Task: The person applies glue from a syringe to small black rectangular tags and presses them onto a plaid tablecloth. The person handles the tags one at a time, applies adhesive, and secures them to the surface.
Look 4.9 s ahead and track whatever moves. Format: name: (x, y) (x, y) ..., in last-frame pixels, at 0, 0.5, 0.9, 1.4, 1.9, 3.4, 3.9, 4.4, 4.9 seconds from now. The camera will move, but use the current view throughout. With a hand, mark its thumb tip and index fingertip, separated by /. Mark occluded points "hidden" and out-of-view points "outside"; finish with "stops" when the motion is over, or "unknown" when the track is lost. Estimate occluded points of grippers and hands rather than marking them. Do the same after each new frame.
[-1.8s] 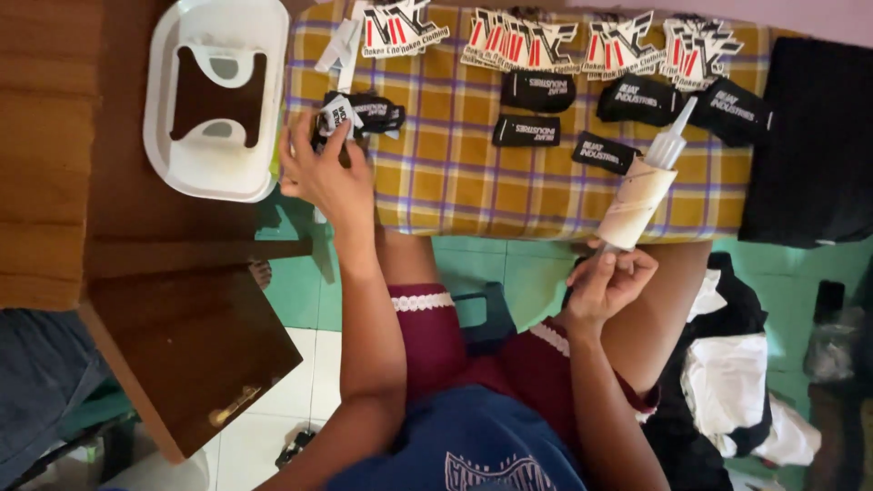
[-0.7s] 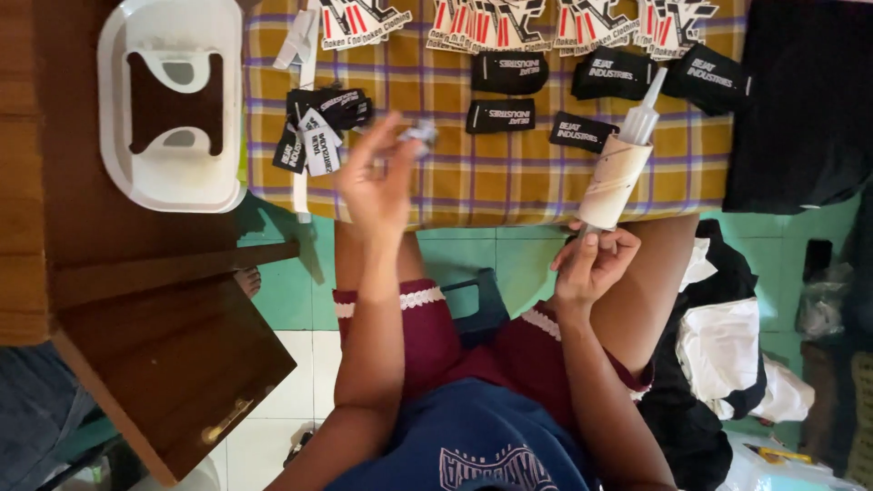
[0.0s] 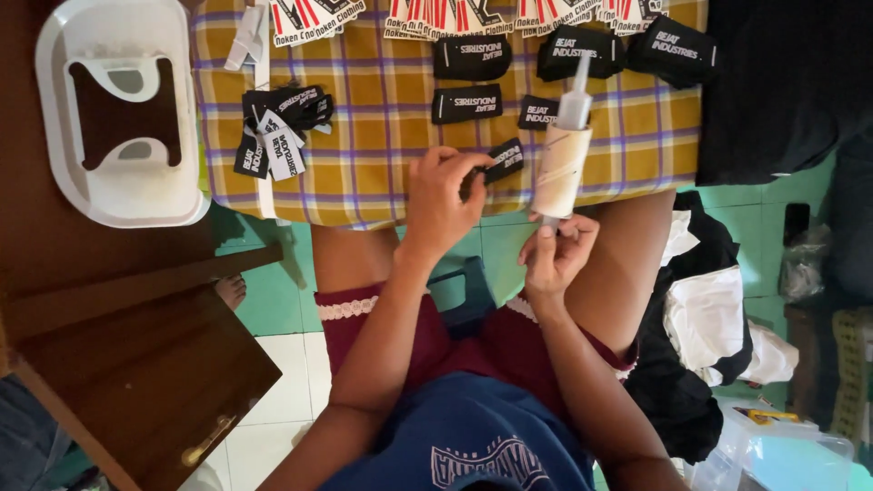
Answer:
syringe in a cardboard tube: (562, 170) (555, 172) (562, 172) (560, 170) (557, 170) (503, 206) (586, 208) (539, 189) (517, 187)
black printed tag: (499, 162) (471, 166) (463, 163) (479, 176) (500, 169) (485, 188) (495, 190) (487, 189) (486, 189)
left hand: (480, 175)/(492, 166) (443, 178)/(468, 168) (459, 188)/(483, 168) (476, 192)/(478, 175) (472, 186)/(487, 181) (477, 200)/(469, 189) (477, 201)/(470, 189) (473, 194)/(469, 188) (474, 194)/(467, 189)
right hand: (550, 228)/(565, 226) (544, 228)/(557, 228) (550, 227)/(564, 228) (549, 227)/(563, 225) (546, 228)/(560, 225) (502, 258)/(496, 257) (561, 248)/(539, 259) (534, 232)/(516, 245) (520, 229)/(504, 244)

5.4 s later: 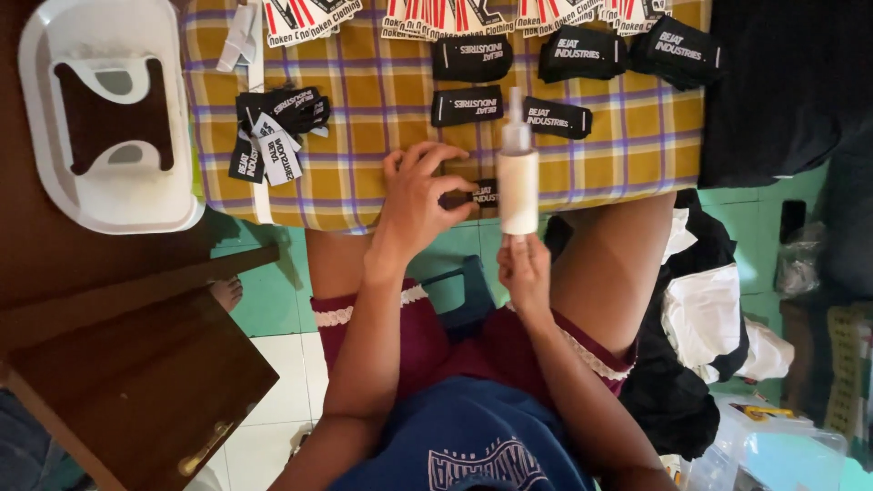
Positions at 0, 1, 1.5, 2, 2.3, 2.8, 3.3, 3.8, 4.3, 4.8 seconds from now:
syringe in a cardboard tube: (518, 191) (599, 195) (625, 196) (612, 193) (592, 191) (580, 192) (584, 194) (596, 190) (602, 159) (559, 129)
black printed tag: (486, 194) (516, 188) (572, 117) (565, 118) (552, 118) stops
black printed tag: hidden hidden hidden hidden hidden (254, 163) (402, 148) (536, 199) (513, 199) (501, 200)
left hand: (473, 200)/(468, 192) (530, 193)/(528, 183) (568, 138)/(579, 121) (560, 128)/(551, 128) (343, 149)/(325, 149) (273, 172)/(272, 172) (382, 154)/(403, 150) (526, 210)/(529, 184) (508, 205)/(508, 186) (478, 194)/(473, 207)
right hand: (522, 233)/(505, 249) (576, 239)/(548, 242) (594, 239)/(564, 247) (587, 238)/(557, 240) (570, 236)/(544, 236) (560, 235)/(535, 236) (561, 237)/(540, 243) (532, 237)/(543, 238) (520, 215)/(546, 225) (526, 199)/(551, 202)

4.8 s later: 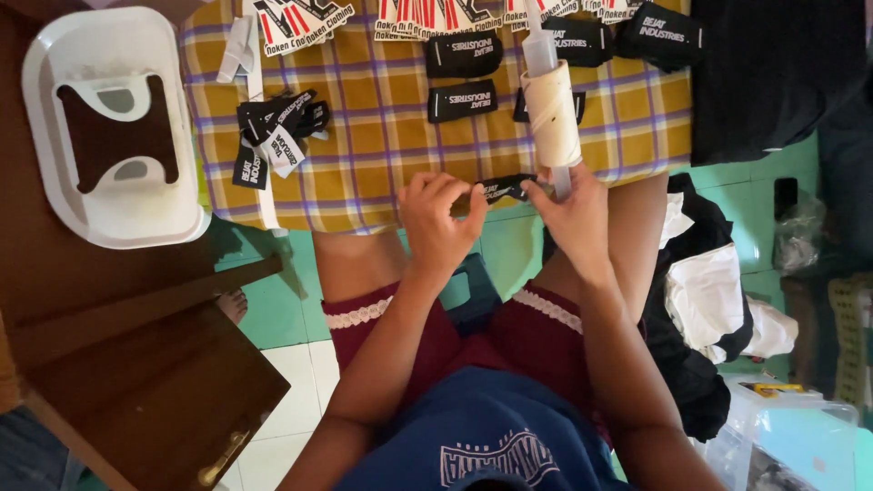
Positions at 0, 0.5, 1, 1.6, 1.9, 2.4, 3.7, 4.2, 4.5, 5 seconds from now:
syringe in a cardboard tube: (552, 117) (566, 113) (498, 189) (552, 180) (588, 214) (519, 191) (537, 183) (544, 180) (536, 183) (592, 187)
black printed tag: (502, 190) (495, 185) (471, 194) (494, 191) (491, 192) (485, 192) (489, 187) (500, 184) stops
left hand: (479, 184)/(475, 198) (478, 182)/(468, 190) (471, 184)/(467, 189) (479, 179)/(466, 189) (479, 181)/(468, 189) (480, 176)/(464, 190) (477, 176)/(460, 186) (503, 188)/(501, 180) stops
right hand: (526, 187)/(550, 188) (527, 172)/(558, 173) (492, 236)/(492, 246) (544, 225)/(540, 233) (544, 242)/(520, 258) (511, 230)/(501, 242) (527, 222)/(516, 238) (539, 224)/(528, 239) (531, 222)/(523, 251) (568, 226)/(550, 249)

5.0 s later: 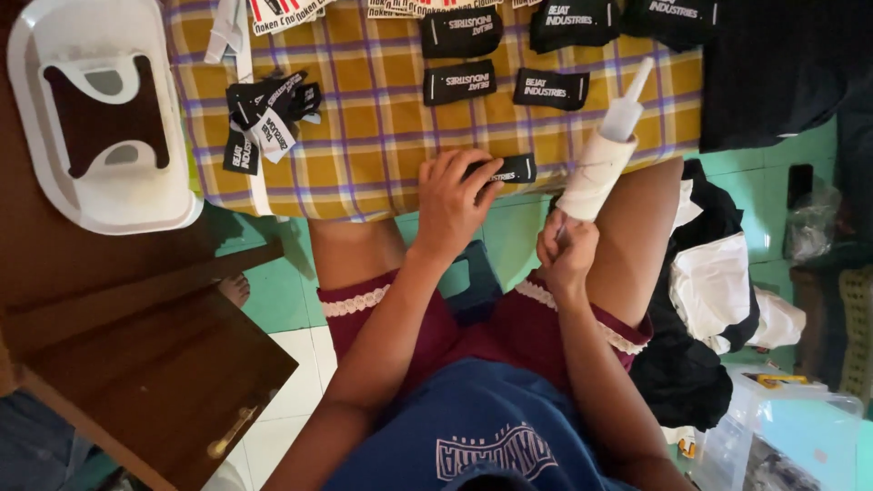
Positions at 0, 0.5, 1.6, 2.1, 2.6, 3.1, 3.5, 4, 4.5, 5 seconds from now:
syringe in a cardboard tube: (596, 175) (537, 164) (607, 165) (638, 164) (629, 157) (613, 154) (622, 156) (638, 157) (661, 124) (555, 8)
black printed tag: (502, 170) (501, 170) (514, 175) (572, 92) (564, 88) hidden hidden hidden hidden hidden
small stack of black tags: (551, 90) (551, 90) (551, 90) (551, 90) (551, 90) (563, 102) (542, 121) (544, 124) (547, 127) (499, 118)
left hand: (503, 176)/(500, 161) (498, 177)/(496, 164) (517, 183)/(518, 172) (563, 98)/(575, 81) (553, 108)/(568, 86) (553, 119)/(563, 96) (536, 152)/(534, 126) (536, 129)/(563, 130) (544, 123)/(554, 121) (474, 107)/(483, 89)
right hand: (570, 215)/(551, 238) (534, 212)/(519, 228) (578, 210)/(557, 224) (601, 209)/(573, 232) (595, 204)/(567, 234) (580, 200)/(557, 214) (589, 200)/(562, 210) (601, 203)/(574, 208) (555, 169)/(569, 161) (493, 115)/(536, 108)

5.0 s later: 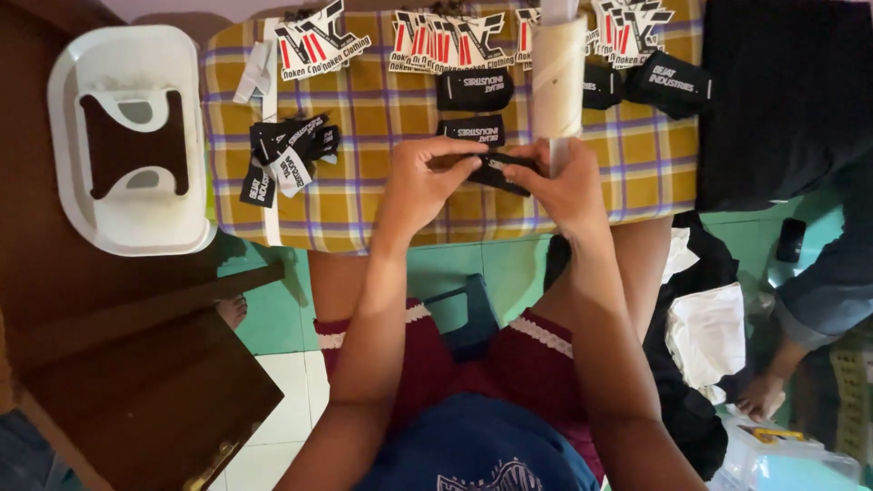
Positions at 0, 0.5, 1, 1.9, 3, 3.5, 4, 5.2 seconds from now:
syringe in a cardboard tube: (558, 79) (532, 53) (524, 66) (637, 155) (645, 141) (645, 141) (645, 141) (588, 201)
small stack of black tags: (502, 172) (472, 131) (471, 132) stops
black tag with white back: (291, 172) (291, 172) (291, 172) (314, 182) (489, 179) (485, 180) (491, 194) (497, 206)
left hand: (479, 161)/(488, 146) (444, 121)/(449, 115) (432, 125)/(447, 121) (337, 159)/(335, 150) (477, 194)/(493, 197) (457, 186)/(491, 179) (483, 199)/(479, 199) (518, 236)/(507, 195)
right hand: (497, 168)/(538, 164) (492, 123)/(514, 122) (488, 124)/(518, 114) (670, 192)/(669, 165) unknown

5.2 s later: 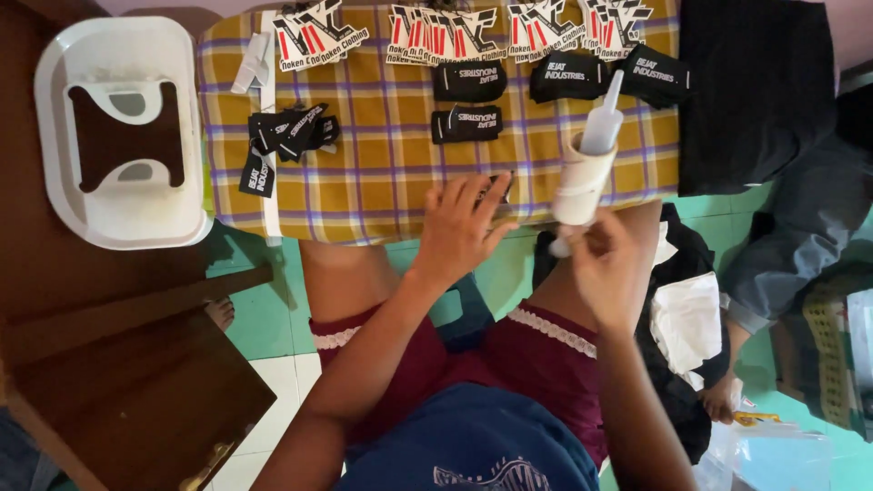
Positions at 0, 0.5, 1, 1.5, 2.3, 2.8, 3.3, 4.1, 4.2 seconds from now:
syringe in a cardboard tube: (584, 181) (475, 207) (536, 204) (577, 208) (550, 198) (530, 196) (527, 205) (500, 224) (492, 228)
black tag with white back: (496, 190) (496, 188) (490, 189) (491, 190) (509, 187) (495, 201) (495, 208) hidden hidden
left hand: (517, 218)/(507, 179) (466, 199)/(459, 189) (470, 195)/(468, 184) (469, 195)/(471, 192) (513, 186)/(516, 166) (509, 191)/(508, 186) (508, 209)/(489, 216) (486, 233)/(514, 216) (474, 240)/(518, 223)
right hand: (565, 229)/(571, 213) (482, 266)/(484, 257) (520, 259)/(521, 259) (541, 262)/(545, 255) (541, 253)/(540, 257) (529, 251)/(519, 250) (523, 258)/(517, 244) (501, 277)/(487, 271) (499, 278)/(481, 272)

